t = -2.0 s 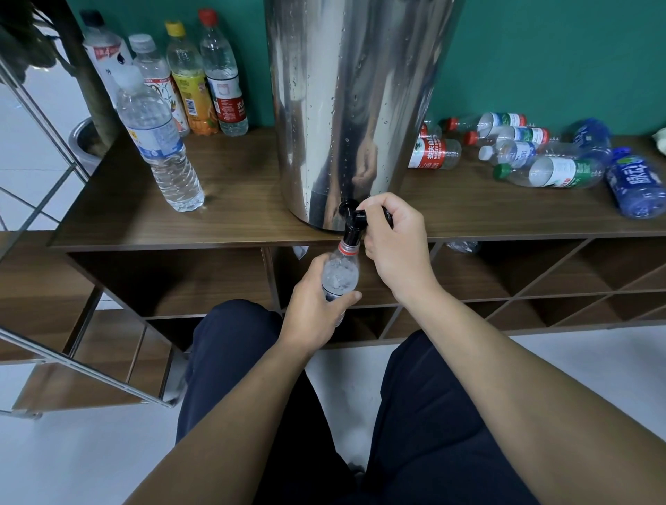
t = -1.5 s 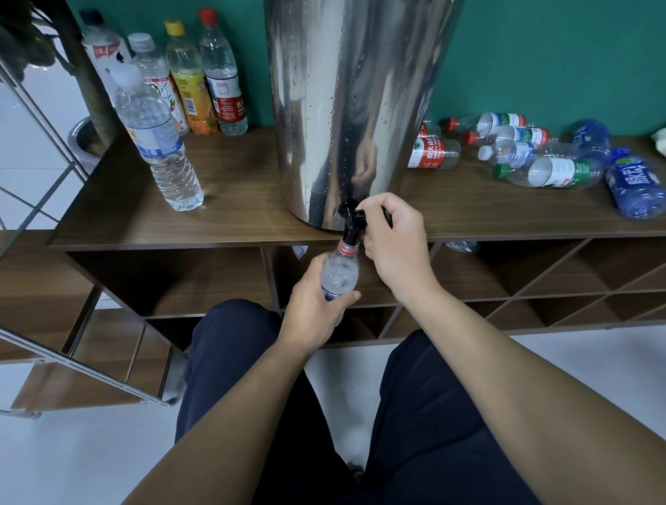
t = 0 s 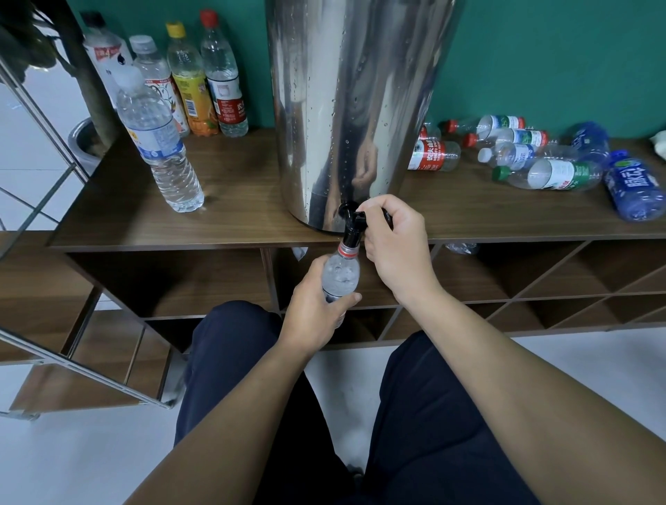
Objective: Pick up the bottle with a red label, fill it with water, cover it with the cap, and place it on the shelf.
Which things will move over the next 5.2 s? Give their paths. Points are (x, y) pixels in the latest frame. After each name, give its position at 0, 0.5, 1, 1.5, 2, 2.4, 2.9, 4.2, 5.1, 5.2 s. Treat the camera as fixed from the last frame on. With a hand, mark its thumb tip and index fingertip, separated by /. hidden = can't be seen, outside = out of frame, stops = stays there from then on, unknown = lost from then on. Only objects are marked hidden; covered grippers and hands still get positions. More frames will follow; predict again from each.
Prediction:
clear bottle with red label: (339, 280) (340, 280) (340, 280) (340, 282) (348, 284) (364, 283) (367, 287) (228, 189) (221, 173) (217, 169)
red bottle cap: hidden hidden hidden hidden (409, 220) (409, 220) (393, 239) (206, 116) (205, 101) (201, 99)
black dispenser tap lever: (375, 219) (375, 220) (376, 220) (362, 200) stops
left hand: (358, 296)/(341, 258) (359, 295)/(340, 257) (358, 295)/(340, 257) (356, 295)/(342, 263) (366, 298)/(348, 270) (381, 298)/(363, 269) (387, 303)/(372, 264) (259, 201)/(231, 156) (191, 187)/(168, 170) (174, 182)/(138, 167)
right hand: (369, 207)/(357, 213) (370, 209)/(357, 214) (372, 209)/(359, 214) (351, 197)/(359, 195) (403, 225)/(417, 204) (400, 225)/(406, 217) (388, 249)/(382, 235) (216, 123)/(192, 115) (208, 191)/(227, 161) (206, 188)/(222, 160)

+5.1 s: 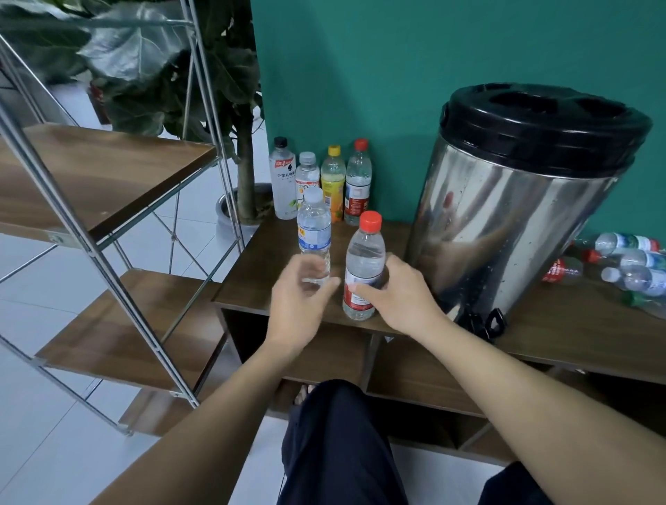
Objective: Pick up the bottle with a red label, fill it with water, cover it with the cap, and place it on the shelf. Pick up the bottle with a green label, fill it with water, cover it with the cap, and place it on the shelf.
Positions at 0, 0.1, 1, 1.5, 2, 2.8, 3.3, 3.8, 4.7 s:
clear bottle with red label: (363, 271) (359, 266) (303, 202) (301, 193) stops
red bottle cap: (370, 221) (366, 218) (300, 160) (297, 153) stops
clear bottle with blue label and white cap: (314, 237) (314, 237) (276, 196) (275, 186) stops
clear bottle with green label: (652, 304) (652, 304) (652, 304) (652, 304) (652, 304) (652, 304) (652, 304) outside (531, 336)
green bottle cap: (630, 298) (630, 298) (630, 298) (630, 298) (630, 298) (630, 298) (630, 298) (626, 299) (604, 257)
left hand: (338, 279)/(324, 263) (324, 272)/(301, 257) (283, 214)/(274, 209) (283, 206)/(263, 193) (296, 229)/(300, 229) (660, 268)/outside (661, 321)/(631, 292) outside/(640, 282) (648, 326)/(607, 289)
right hand: (351, 284)/(366, 259) (347, 280)/(361, 257) (289, 214)/(307, 207) (288, 206)/(309, 202) (336, 228)/(327, 230) outside outside outside outside/(636, 311)

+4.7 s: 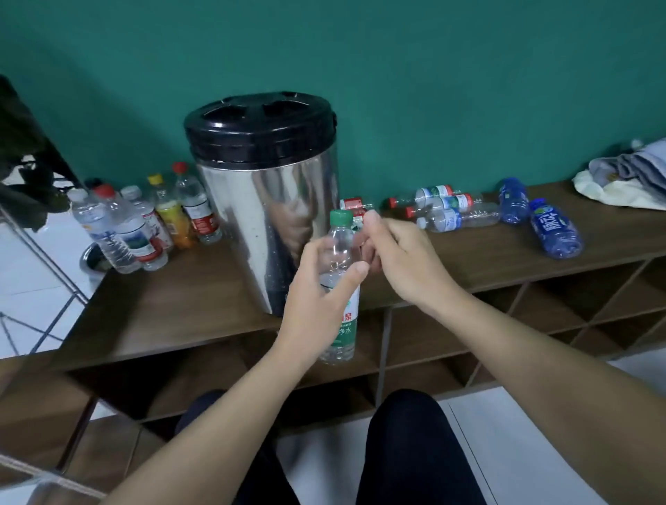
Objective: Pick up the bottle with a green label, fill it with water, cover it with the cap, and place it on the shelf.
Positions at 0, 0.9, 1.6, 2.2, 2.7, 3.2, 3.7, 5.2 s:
clear bottle with green label: (339, 295) (253, 340) (269, 354) (291, 375) (295, 378) (295, 370) (290, 368) (290, 365)
green bottle cap: (340, 219) (279, 273) (299, 268) (357, 296) hidden hidden hidden hidden
black dispenser tap lever: (294, 297) (294, 297) (294, 297) (294, 297) (294, 297) (293, 296) (312, 303) (315, 301)
left hand: (363, 263)/(342, 243) (293, 343)/(272, 305) (309, 358)/(289, 317) (311, 391)/(301, 350) (314, 394)/(302, 358) (319, 381)/(301, 349) (311, 376)/(296, 345) (310, 374)/(296, 338)
right hand: (367, 213)/(362, 253) (283, 274)/(267, 266) (304, 273)/(289, 259) (351, 299)/(356, 291) (316, 275)/(312, 285) (292, 279)/(287, 301) (310, 289)/(302, 304) (303, 292)/(297, 303)

